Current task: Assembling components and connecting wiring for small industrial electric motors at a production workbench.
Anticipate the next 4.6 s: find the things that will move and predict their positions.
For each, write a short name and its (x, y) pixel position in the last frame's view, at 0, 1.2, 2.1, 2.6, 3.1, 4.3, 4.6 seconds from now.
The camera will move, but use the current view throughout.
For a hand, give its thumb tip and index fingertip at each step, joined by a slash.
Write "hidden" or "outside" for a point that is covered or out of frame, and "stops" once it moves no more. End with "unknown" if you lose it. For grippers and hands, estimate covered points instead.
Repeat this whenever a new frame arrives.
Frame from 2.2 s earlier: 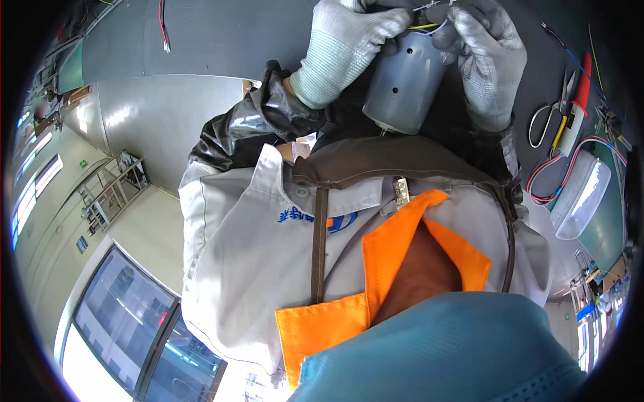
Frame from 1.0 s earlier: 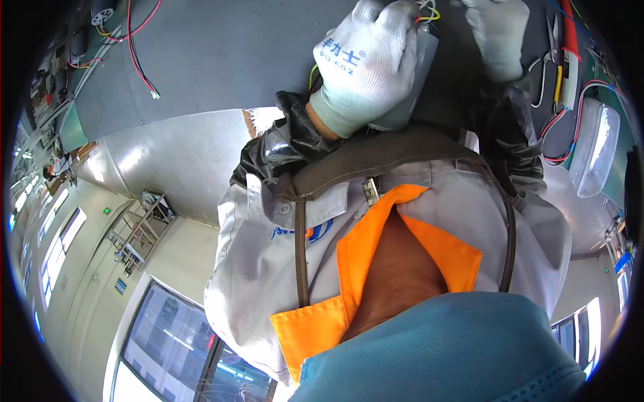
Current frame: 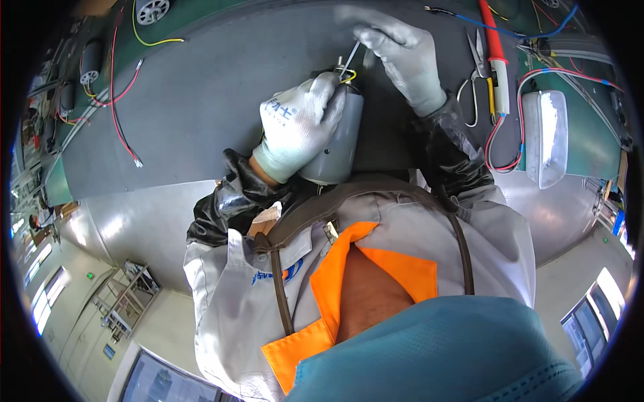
scissors with yellow handle: (480, 76) (458, 113) (445, 94) (448, 91) stops
red and white test probe: (497, 58) (497, 58) (497, 58) (497, 58) (497, 58) (497, 58) (495, 45)
blue test lead with clip: (458, 16) hidden hidden hidden (515, 38) (423, 98) (398, 85)
white zip tie: (349, 58) hidden (261, 147) (249, 142) (239, 139) stops
left hand: (343, 92)/(337, 78) (351, 54)/(368, 38) (269, 111)/(271, 70) outside (277, 180)/(288, 169) (350, 91)/(361, 81) (350, 84)/(353, 71)
right hand: (362, 37)/(352, 13) (468, 153)/(474, 122) (442, 105)/(454, 76) outside (470, 79)/(464, 63) (396, 90)/(402, 42) (496, 65)/(509, 49)

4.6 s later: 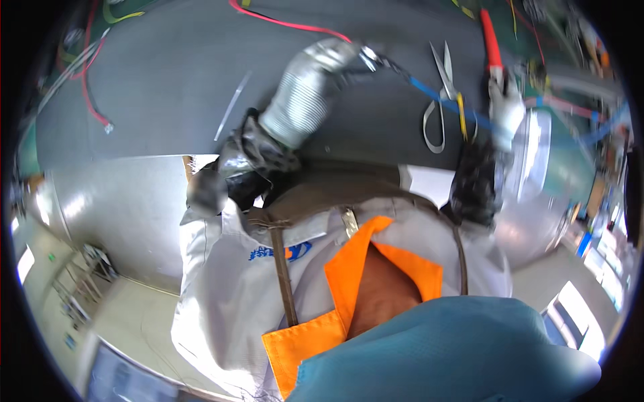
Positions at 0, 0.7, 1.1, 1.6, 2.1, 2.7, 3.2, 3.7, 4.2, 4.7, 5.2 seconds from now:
gray cylindrical motor with wires: hidden outside outside hidden hidden (306, 56) (323, 87) (286, 91) (327, 118) (304, 130) (323, 123)
red and white test probe: (494, 62) outside (510, 85) stops
blue test lead with clip: (408, 77) (412, 83) (406, 86) hidden hidden (480, 33) stops
white zip tie: hidden hidden hidden hidden hidden hidden hidden hidden (459, 112) (411, 89) (344, 67)
left hand: (357, 69)/(361, 57) (349, 46)/(367, 54) (341, 41)/(359, 48) (195, 72)/(187, 61) (221, 76)/(244, 60) (319, 8)/outside (224, 66)/(245, 51) (243, 28)/(239, 62) (310, 66)/(287, 84) (286, 56)/(292, 79) (314, 62)/(316, 54)
right hand: (491, 81)/(507, 69) (457, 20)/(457, 0) (416, 134)/(413, 88) (471, 36)/(475, 12) outside (342, 90)/(329, 43) (220, 205)/(197, 191) (526, 103)/(524, 97) (517, 112)/(511, 93) (333, 90)/(316, 73) (352, 40)/(345, 14)

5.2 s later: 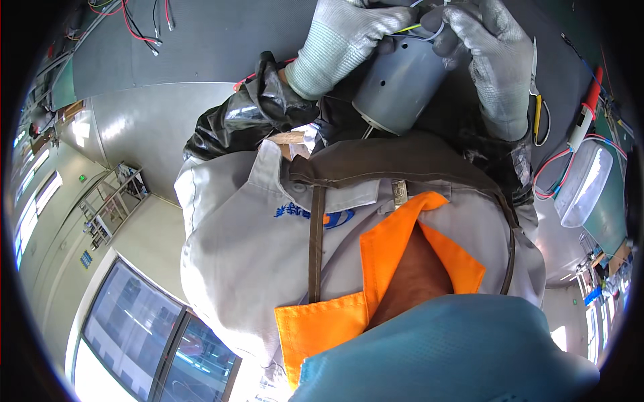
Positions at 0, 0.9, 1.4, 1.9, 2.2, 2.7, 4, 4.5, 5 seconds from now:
gray cylindrical motor with wires: (401, 82) (417, 94) (419, 94) (406, 103) (413, 92) (418, 90) hidden hidden hidden
scissors with yellow handle: (536, 92) (536, 92) (536, 92) (536, 92) (528, 92) (530, 136) (553, 112) stops
blue test lead with clip: (578, 54) (578, 54) (578, 54) (578, 54) (578, 54) (578, 54) (578, 54) (495, 109) (509, 86)
white zip tie: (433, 30) (467, 36) (469, 40) (470, 44) hidden hidden outside stops
left hand: (401, 16)/(403, 9) (436, 33)/(441, 7) (461, 47)/(456, 36) (447, 66)/(467, 66) (471, 58)/(471, 35) outside outside (406, 59)/(417, 57) (449, 9)/(470, 18)
right hand: (449, 6)/outside (490, 41)/(488, 40) (516, 5)/(500, 3) outside (532, 110)/(550, 95) (518, 152)/(528, 119) (555, 71)/(553, 59) (468, 97)/(463, 78) (502, 80)/(513, 54)

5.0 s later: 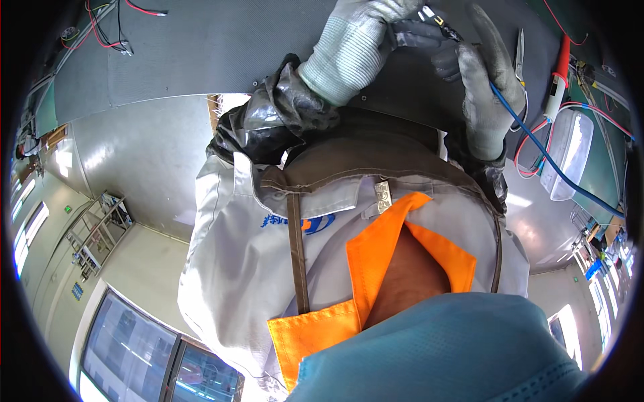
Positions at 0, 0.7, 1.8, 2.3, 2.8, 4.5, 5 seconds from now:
red and white test probe: (558, 78) (558, 78) (558, 64) outside outside hidden (550, 46)
blue test lead with clip: (468, 50) (469, 59) (441, 38) (467, 53) (475, 56) hidden (556, 56)
left hand: outside (417, 1)/(442, 13) outside outside/(428, 2) outside (231, 62)/(240, 58) outside
right hand: (463, 52)/(471, 27) (469, 58)/(480, 28) (554, 80)/(564, 74) outside unknown

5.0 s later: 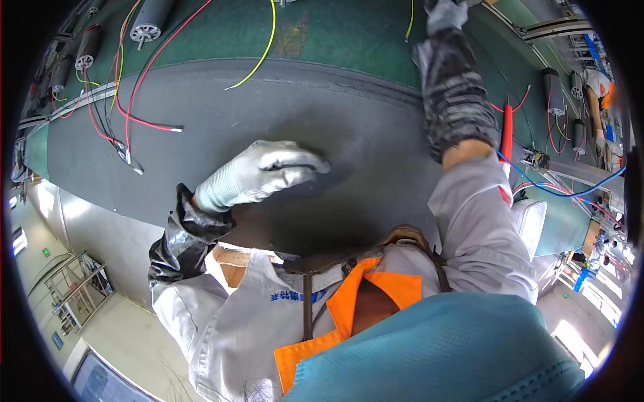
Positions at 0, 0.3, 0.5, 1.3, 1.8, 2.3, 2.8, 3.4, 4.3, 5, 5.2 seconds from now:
gray cylindrical motor with wires: hidden (476, 46) (458, 101) (400, 153) (383, 190) (341, 223) (364, 235) (331, 212) (351, 227) (354, 253) (350, 258)
white zip tie: hidden hidden hidden hidden hidden hidden hidden hidden hidden (402, 203) (386, 207)
left hand: (304, 177)/(312, 166) (325, 155)/(338, 149) (383, 122)/(392, 107) (392, 93)/(403, 76) (388, 120)/(382, 75) (334, 186)/(318, 129) (318, 187)/(331, 153) (311, 150)/(281, 154) (341, 166)/(317, 167) (333, 195)/(328, 216) (328, 204)/(330, 220)
right hand: outside (493, 65)/(500, 46) (460, 128)/(471, 95) (413, 179)/(437, 145) (359, 199)/(382, 162) (368, 140)/(354, 111) (409, 209)/(403, 189) (475, 232)/(475, 219) (547, 202)/(549, 199) (399, 211)/(391, 198) (378, 227)/(378, 213)

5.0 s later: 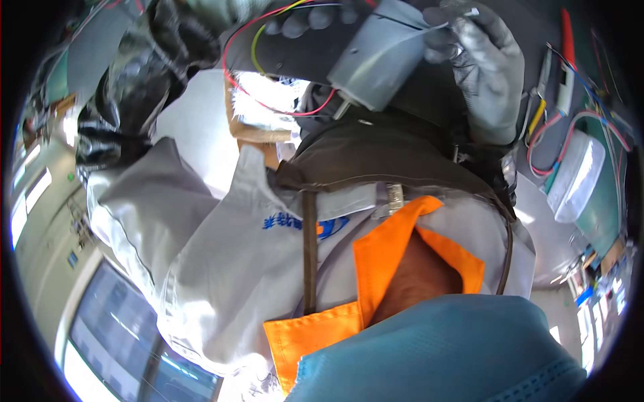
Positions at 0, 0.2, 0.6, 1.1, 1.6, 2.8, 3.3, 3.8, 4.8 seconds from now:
gray cylindrical motor with wires: (380, 55) (377, 58) (379, 69) (396, 71) (396, 74) (412, 79) (401, 80) (403, 73) (403, 73)
scissors with yellow handle: (538, 95) (538, 95) (538, 95) (538, 95) (538, 95) (538, 95) (538, 95) (527, 106) (502, 86)
white zip tie: (458, 18) (435, 16) (378, 18) (443, 23) (452, 25) hidden (471, 40) hidden hidden
left hand: outside/(351, 19) outside/(353, 20) outside/(388, 4) (417, 16)/(422, 14) (422, 12)/(427, 6) (432, 19)/(427, 11) (418, 33)/(435, 33) (442, 30)/(457, 8) outside
right hand: (454, 25)/(443, 12) (423, 43)/(423, 19) (409, 43)/(400, 24) (470, 10)/outside (477, 14)/outside (481, 2)/outside (489, 6)/(475, 12) (527, 112)/(544, 101) (486, 104)/(494, 65)

